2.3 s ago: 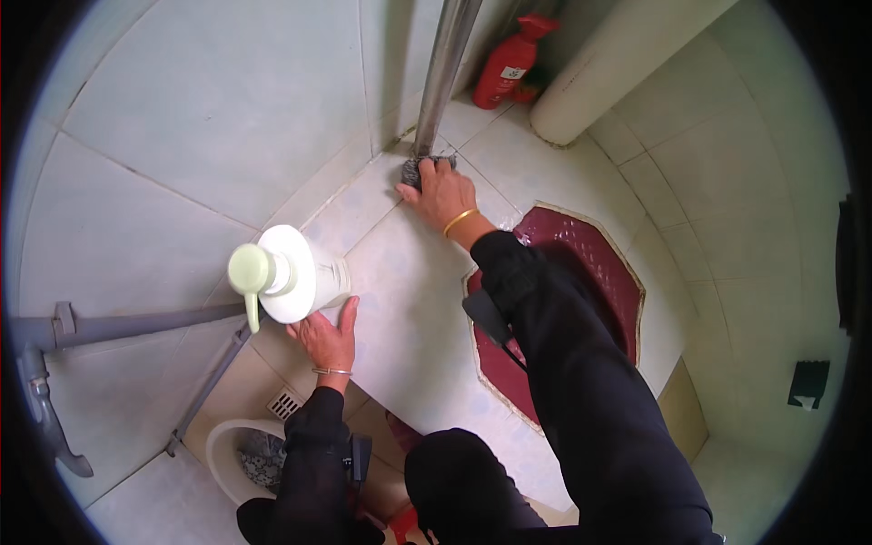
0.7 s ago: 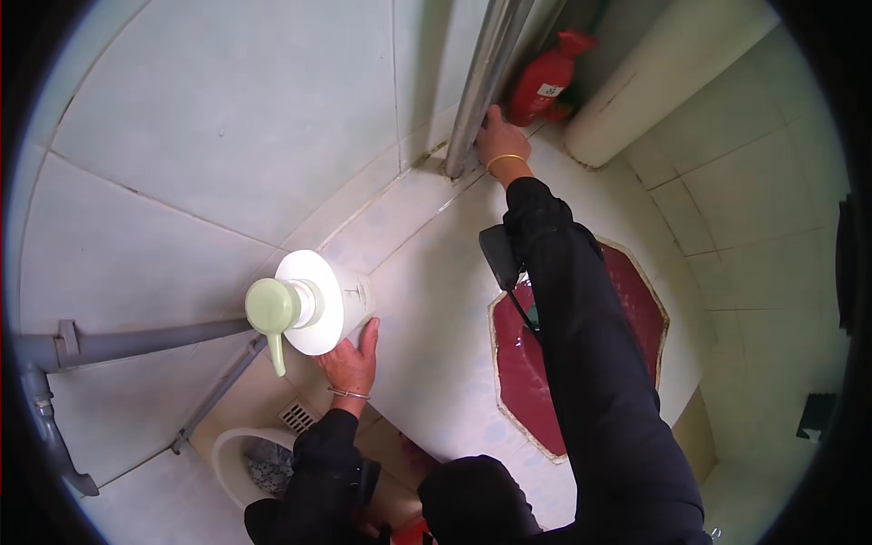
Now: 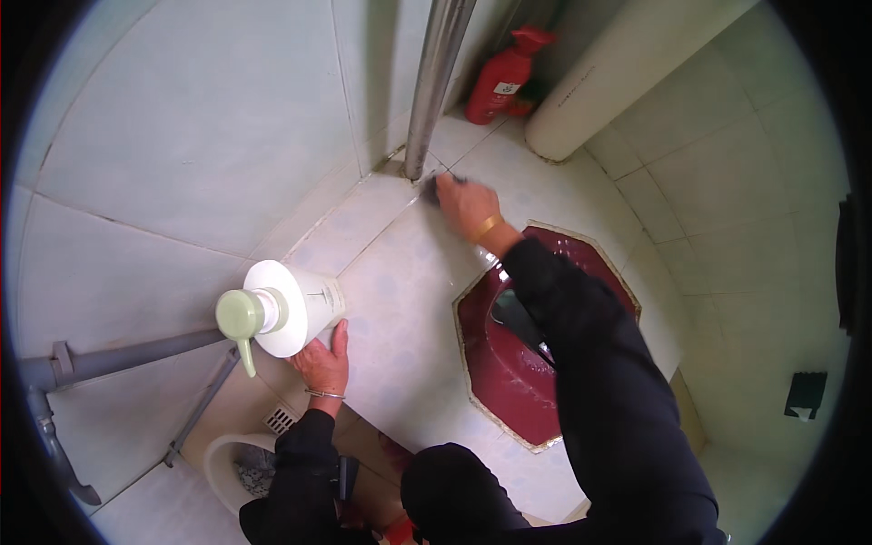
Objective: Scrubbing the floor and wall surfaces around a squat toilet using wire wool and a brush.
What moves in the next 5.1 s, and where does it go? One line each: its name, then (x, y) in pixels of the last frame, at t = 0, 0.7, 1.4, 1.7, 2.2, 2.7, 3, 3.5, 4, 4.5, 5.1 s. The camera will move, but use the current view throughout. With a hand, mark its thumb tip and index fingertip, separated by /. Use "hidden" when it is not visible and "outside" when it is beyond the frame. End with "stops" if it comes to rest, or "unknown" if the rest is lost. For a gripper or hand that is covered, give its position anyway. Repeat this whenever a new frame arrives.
gray wire wool scrubber: (436, 188) (456, 141) (460, 123) (461, 115) (426, 134) (444, 269) (435, 206) (507, 194) (479, 171) (414, 347) (397, 322)
right hand: (442, 191)/(447, 187) (452, 152)/(452, 148) (436, 134)/(442, 129) (456, 118)/(469, 112) (446, 135)/(445, 129) (454, 276)/(456, 272) (446, 216)/(449, 212) (512, 203)/(519, 201) (485, 180)/(488, 178) (414, 364)/(418, 357) (397, 322)/(400, 319)

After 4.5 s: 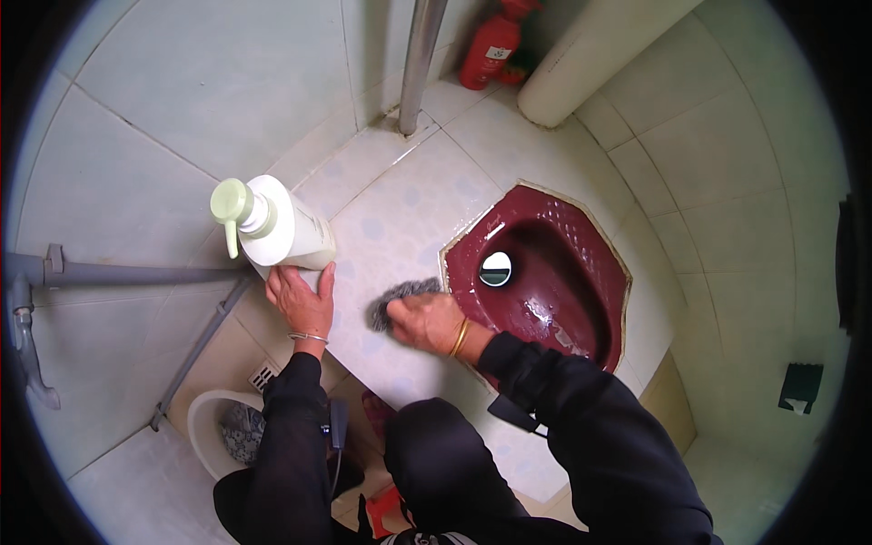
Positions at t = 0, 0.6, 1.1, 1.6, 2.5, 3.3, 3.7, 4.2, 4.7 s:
gray wire wool scrubber: (399, 300) (383, 274) (407, 304) (410, 313) (427, 156) (401, 292) (338, 290) hidden (362, 77)
left hand: (330, 267)/(290, 256) (335, 273)/(296, 259) (334, 270)/(296, 259) (327, 270)/(287, 258) (344, 265)/(300, 252) (419, 232)/(386, 189) (334, 276)/(319, 256) unknown
right hand: (399, 318)/(402, 309) (383, 275)/(386, 271) (400, 310)/(403, 302) (412, 327)/(421, 317) (428, 164)/(434, 161) (409, 305)/(414, 286) (430, 292)/(433, 263) (537, 386)/(559, 367) (536, 394)/(559, 373)

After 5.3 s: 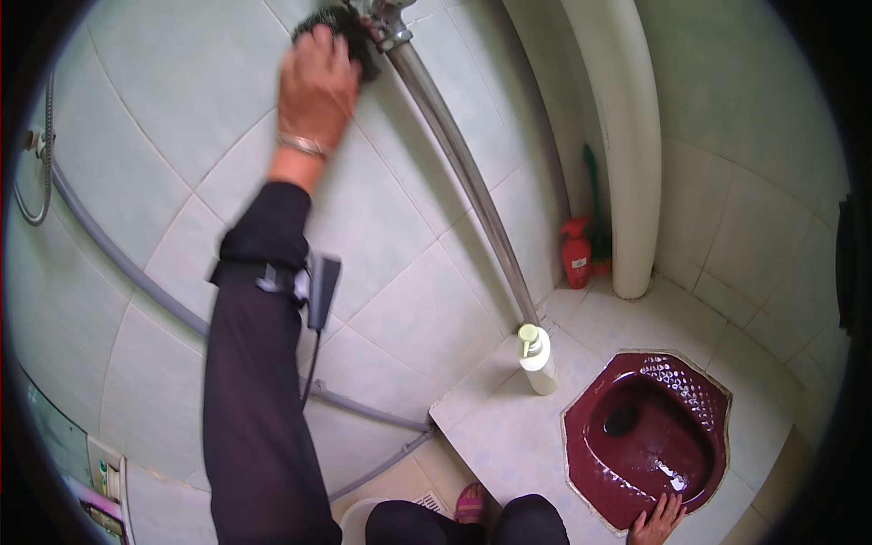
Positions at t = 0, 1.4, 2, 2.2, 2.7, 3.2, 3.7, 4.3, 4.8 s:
gray wire wool scrubber: (338, 38) (431, 228) (457, 244) (475, 349) (404, 462) (379, 538) (395, 525) (402, 449) (477, 233)
left hand: (351, 66)/(345, 40) (417, 239)/(430, 216) (448, 260)/(464, 239) (471, 365)/(476, 354) (386, 461)/(398, 455) (393, 537)/(393, 535) (406, 530)/(384, 519) (403, 459)/(395, 437) (467, 248)/(474, 230)
right hand: (646, 512)/(666, 493) (644, 514)/(665, 494) (648, 517)/(669, 495) (649, 516)/(670, 494) (665, 507)/(683, 488) (679, 497)/(696, 477) unknown

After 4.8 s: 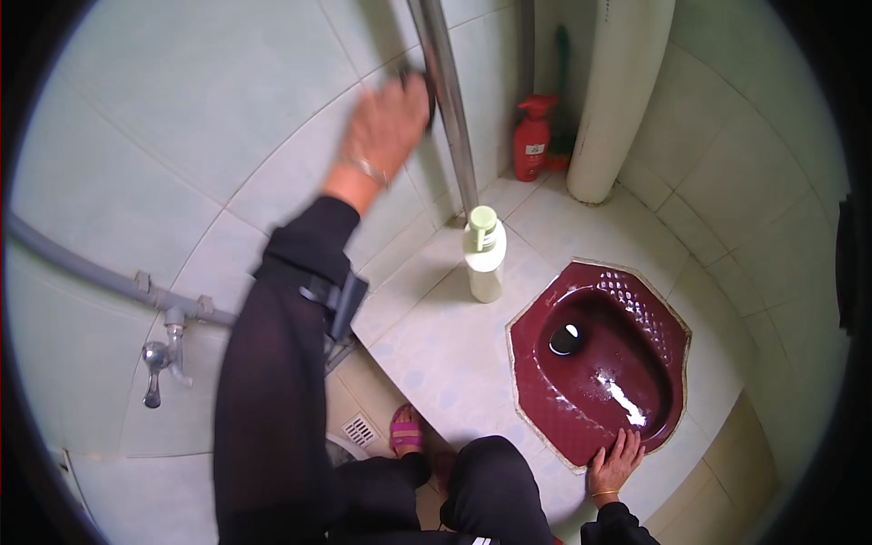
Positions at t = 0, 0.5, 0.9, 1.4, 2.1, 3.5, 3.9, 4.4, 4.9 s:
gray wire wool scrubber: (416, 95) outside (419, 163) (402, 64) (457, 191) (457, 215) (430, 245) (442, 239) (463, 223)
left hand: (401, 113)/(413, 92) outside (405, 191)/(418, 156) (396, 92)/(405, 68) (448, 215)/(457, 194) (453, 239)/(460, 220) (425, 265)/(433, 243) (436, 262)/(440, 243) (470, 243)/(473, 222)

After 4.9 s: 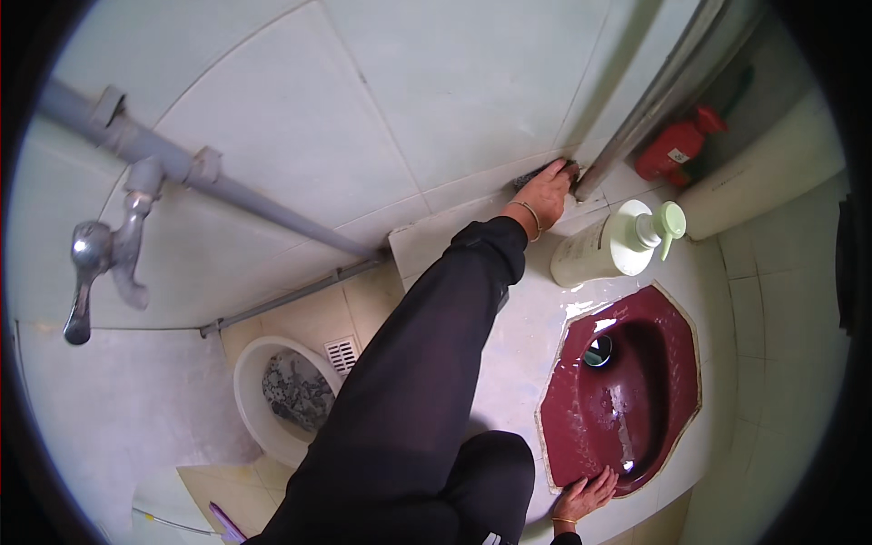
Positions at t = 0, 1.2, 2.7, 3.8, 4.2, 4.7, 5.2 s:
gray wire wool scrubber: (550, 176) (346, 179) (371, 281) (442, 221) (546, 192) (458, 238) (509, 221)
left hand: (549, 201)/(560, 181) (330, 216)/(345, 181) (357, 282)/(372, 259) (436, 228)/(451, 207) (533, 197)/(548, 183) (454, 239)/(466, 221) (500, 215)/(505, 207)

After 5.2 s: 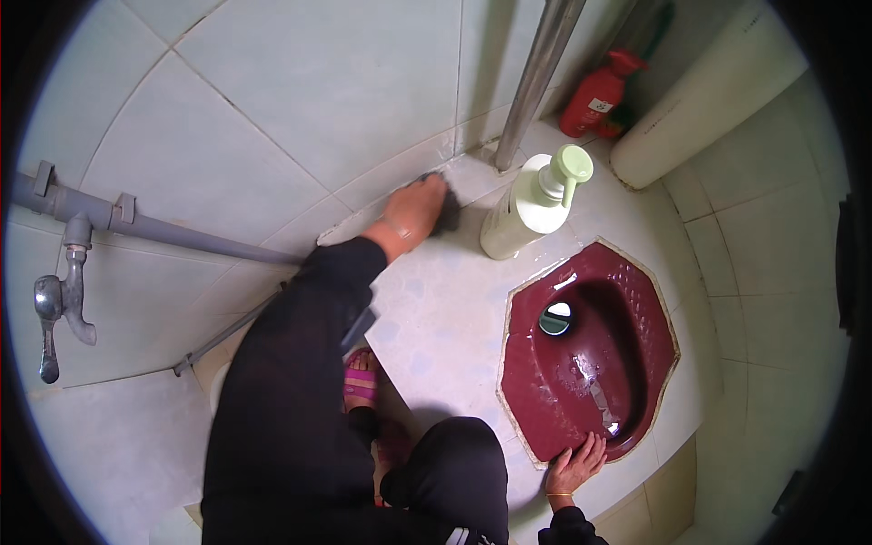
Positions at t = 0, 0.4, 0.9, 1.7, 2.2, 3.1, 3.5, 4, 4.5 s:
gray wire wool scrubber: (440, 204) (487, 161) (356, 354) (378, 275) (411, 246) (376, 216) (344, 249) (384, 281) (458, 295)
left hand: (430, 200)/(435, 192) (478, 168)/(477, 165) (352, 341)/(355, 329) (378, 281)/(372, 273) (407, 246)/(411, 238) (368, 210)/(363, 209) (336, 244)/(333, 241) (376, 280)/(376, 274) (450, 289)/(453, 281)

